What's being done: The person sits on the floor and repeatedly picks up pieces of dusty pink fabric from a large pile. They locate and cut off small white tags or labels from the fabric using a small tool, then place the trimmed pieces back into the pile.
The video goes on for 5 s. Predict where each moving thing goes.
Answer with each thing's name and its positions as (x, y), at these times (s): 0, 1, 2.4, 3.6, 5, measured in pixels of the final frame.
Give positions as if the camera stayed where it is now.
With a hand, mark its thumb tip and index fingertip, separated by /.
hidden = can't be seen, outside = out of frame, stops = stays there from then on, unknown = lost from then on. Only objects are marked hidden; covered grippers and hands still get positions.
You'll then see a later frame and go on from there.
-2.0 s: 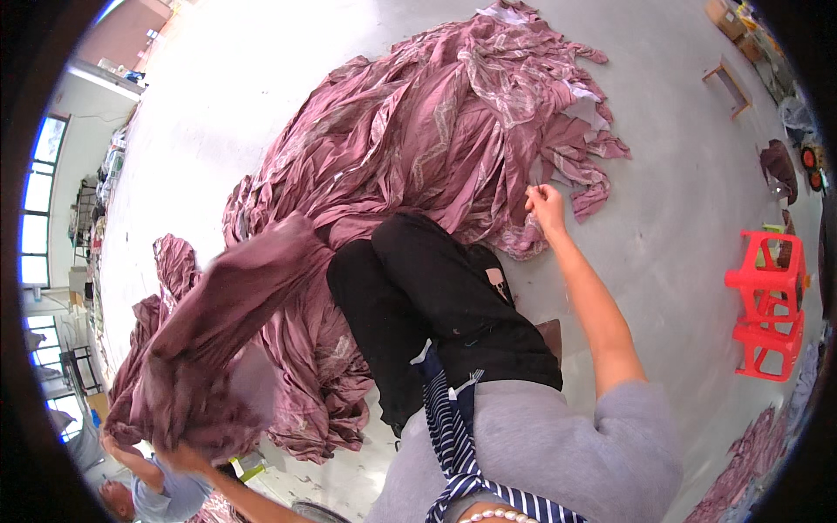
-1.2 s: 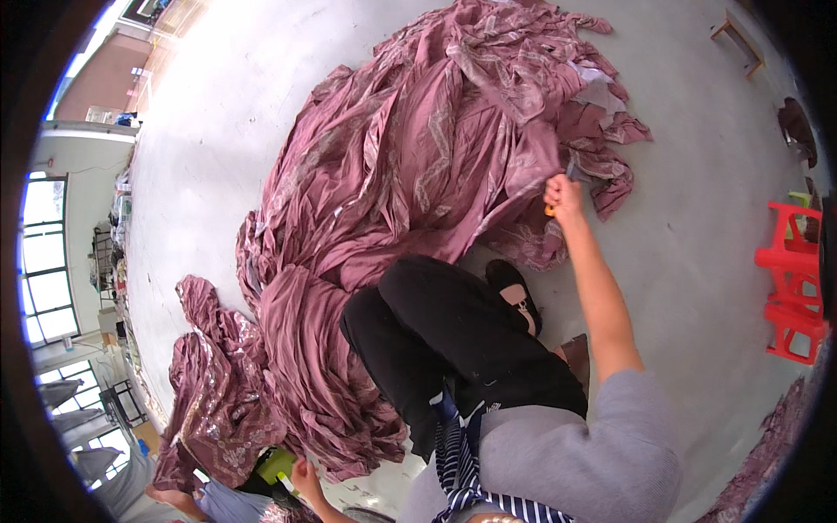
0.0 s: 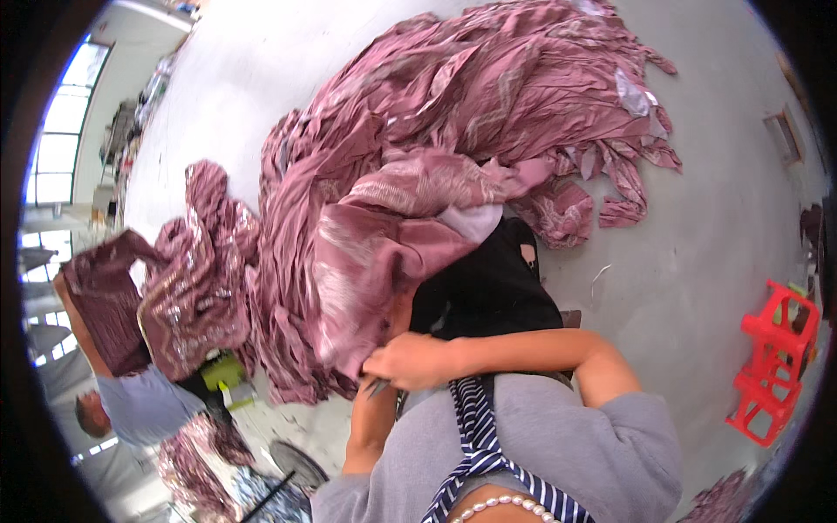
dusty pink embroidered garment with white label: (392, 242) (425, 260) (429, 250) (415, 256) (416, 254)
small thread snips: (377, 386) (500, 334) (527, 246) (488, 271) (464, 228)
left hand: (388, 283)/(394, 267) (379, 208)/(365, 196) (455, 298)/(454, 288) (416, 240)/(391, 237) (432, 244)/(420, 214)
right hand: (387, 379)/(374, 374) (502, 336)/(496, 330) (495, 252)/(493, 237) (465, 262)/(473, 259) (469, 240)/(471, 215)

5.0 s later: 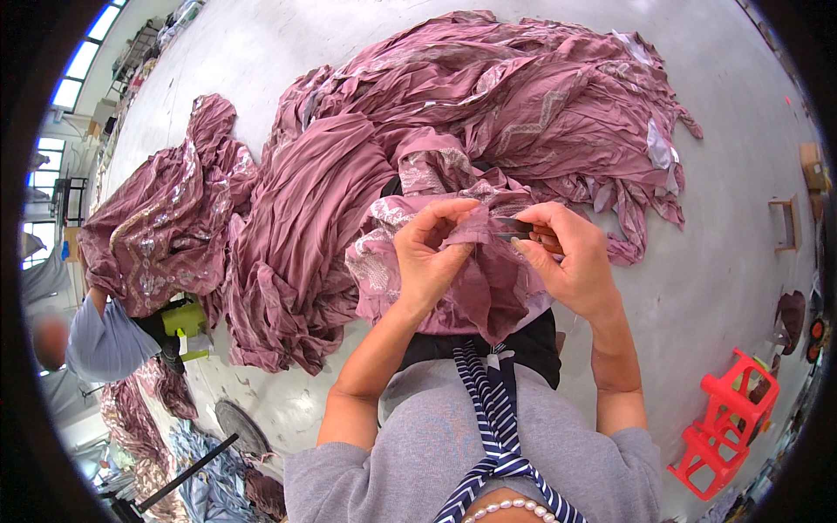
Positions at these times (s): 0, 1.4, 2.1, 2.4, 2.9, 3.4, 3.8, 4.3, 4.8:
dusty pink embroidered garment with white label: (458, 242) (455, 240) (466, 244) (469, 241) (469, 228) (470, 218) (466, 220) (427, 250) (454, 244)
small thread snips: (517, 229) (490, 233) (553, 208) (552, 212) (520, 233) (510, 235) (522, 211) (600, 225) (553, 294)
left hand: (472, 235)/(470, 203) (475, 232)/(468, 214) (447, 241)/(468, 234) (459, 231)/(475, 226) (470, 227)/(483, 227) (473, 234)/(486, 238) (466, 233)/(477, 240) (192, 234)/(173, 222) (485, 303)/(495, 285)
right hand: (519, 242)/(527, 218) (490, 244)/(502, 221) (532, 210)/(524, 219) (526, 207)/(529, 214) (518, 247)/(532, 226) (507, 251)/(526, 226) (522, 225)/(537, 207) (596, 223)/(597, 216) (546, 301)/(551, 284)

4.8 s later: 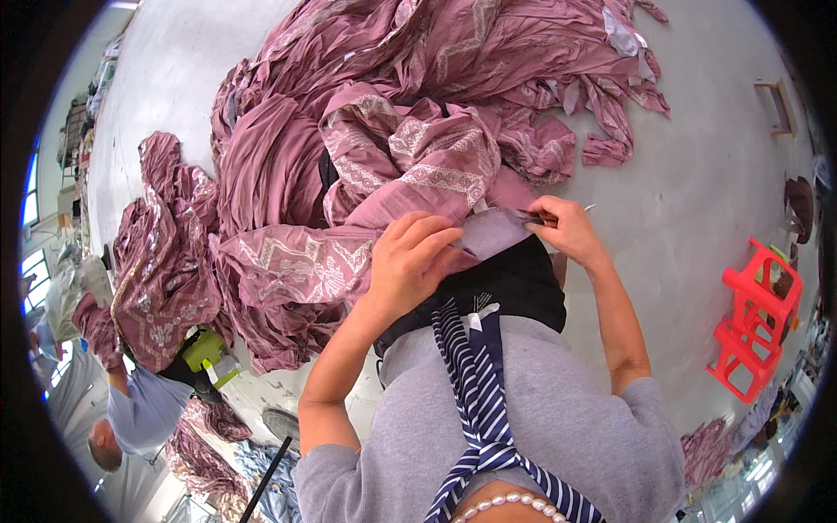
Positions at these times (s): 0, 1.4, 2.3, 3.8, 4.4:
dusty pink embroidered garment with white label: (405, 196) (346, 212) (344, 210) (384, 212) (363, 213)
small thread snips: (536, 218) (400, 228) (405, 225) (485, 167) (536, 109)
left hand: (454, 253)/(456, 232) (398, 254)/(397, 241) (399, 252)/(396, 238) (340, 152)/(367, 172) (210, 227)/(217, 207)
right hand: (530, 228)/(531, 208) (389, 235)/(391, 219) (401, 235)/(410, 214) (462, 180)/(465, 151) (510, 109)/(516, 120)

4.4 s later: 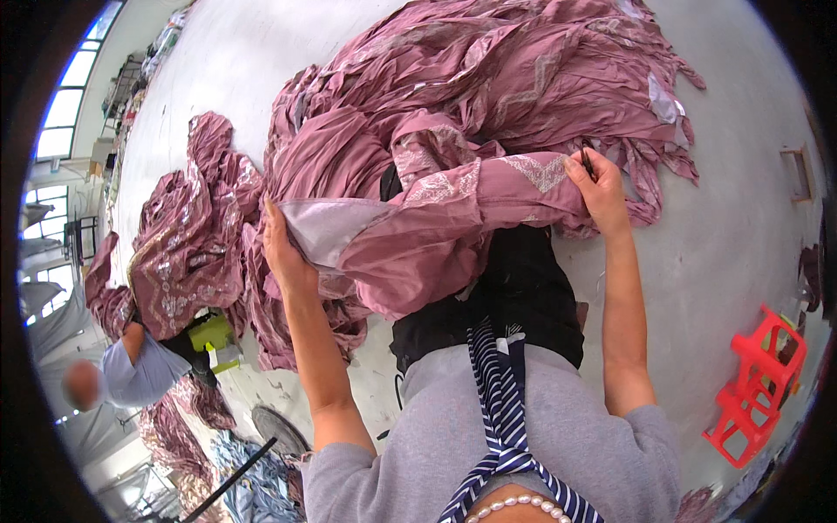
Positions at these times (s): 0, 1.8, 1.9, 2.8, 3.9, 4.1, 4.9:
dusty pink embroidered garment with white label: (425, 229) (422, 223) (423, 222) (421, 220) (420, 208) (428, 206) (422, 249)
small thread snips: (587, 165) (478, 209) (479, 213) (466, 214) (499, 155) (476, 226) (502, 290)
left hand: (271, 208)/(280, 192) (438, 229)/(444, 211) (439, 229)/(444, 211) (442, 234)/(451, 216) (454, 243)/(455, 223) (451, 255)/(437, 225) (401, 327)/(397, 322)
right hand: (566, 162)/(569, 172) (483, 214)/(493, 197) (483, 216)/(491, 201) (469, 227)/(482, 204) (478, 189)/(480, 160) (480, 233)/(471, 213) (513, 271)/(507, 267)

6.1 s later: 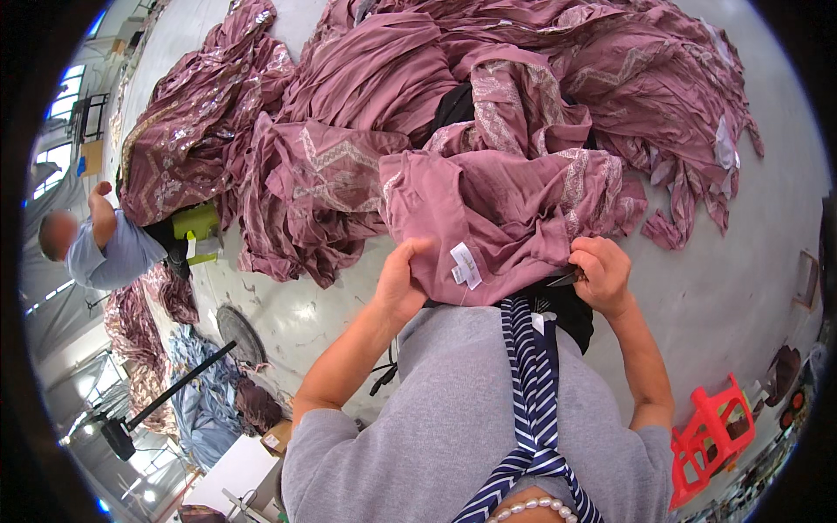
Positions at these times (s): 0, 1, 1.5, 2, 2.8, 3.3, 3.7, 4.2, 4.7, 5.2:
small thread snips: (565, 276) (501, 245) (498, 241) (520, 237) (503, 262) (525, 249) (521, 257) (507, 256) (505, 256) (573, 243)
left hand: (430, 237)/(435, 223) (460, 234)/(461, 223) (464, 233)/(473, 228) (451, 223)/(452, 210) (449, 220)/(451, 204) (437, 222)/(442, 208) (422, 225)/(437, 211) (425, 229)/(440, 213) (423, 231)/(440, 213) (446, 248)/(455, 230)
right hand: (579, 262)/(576, 256) (498, 261)/(516, 243) (495, 255)/(515, 237) (515, 254)/(534, 231) (504, 279)/(520, 254) (523, 268)/(540, 242) (519, 274)/(536, 252) (503, 271)/(521, 249) (503, 270)/(519, 249) (543, 246)/(569, 202)

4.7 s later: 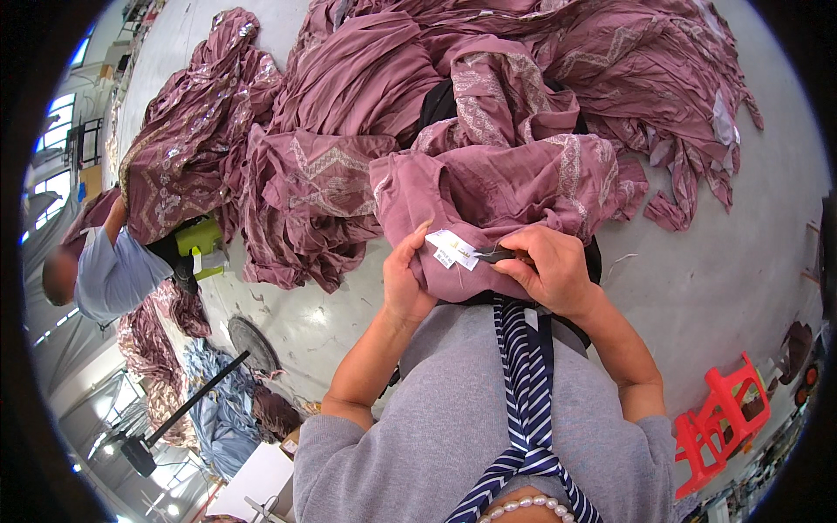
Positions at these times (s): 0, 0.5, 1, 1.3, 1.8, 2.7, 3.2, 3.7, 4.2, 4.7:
dusty pink embroidered garment with white label: (468, 187) (467, 196) (447, 207) (486, 200) (469, 187) (451, 191) (457, 180) (472, 187) stops
small thread snips: (497, 254) (564, 236) (561, 196) (405, 358) (643, 226) hidden hidden (596, 212) (583, 207) (592, 229)
left hand: (415, 233)/(431, 214) (439, 249)/(447, 229) (382, 277)/(373, 245) (472, 245)/(489, 178) (437, 262)/(434, 260) (542, 166)/(540, 158) (559, 190)/(553, 175) (561, 190)/(563, 200) (563, 201)/(568, 206) (550, 188)/(561, 203)
right hand: (495, 268)/(511, 245) (533, 242)/(558, 194) (557, 204)/(558, 185) (412, 346)/(399, 342) (628, 206)/(623, 211) (539, 244)/(531, 229) (537, 251)/(528, 233) (588, 222)/(606, 208) (580, 216)/(596, 206) (569, 221)/(590, 203)

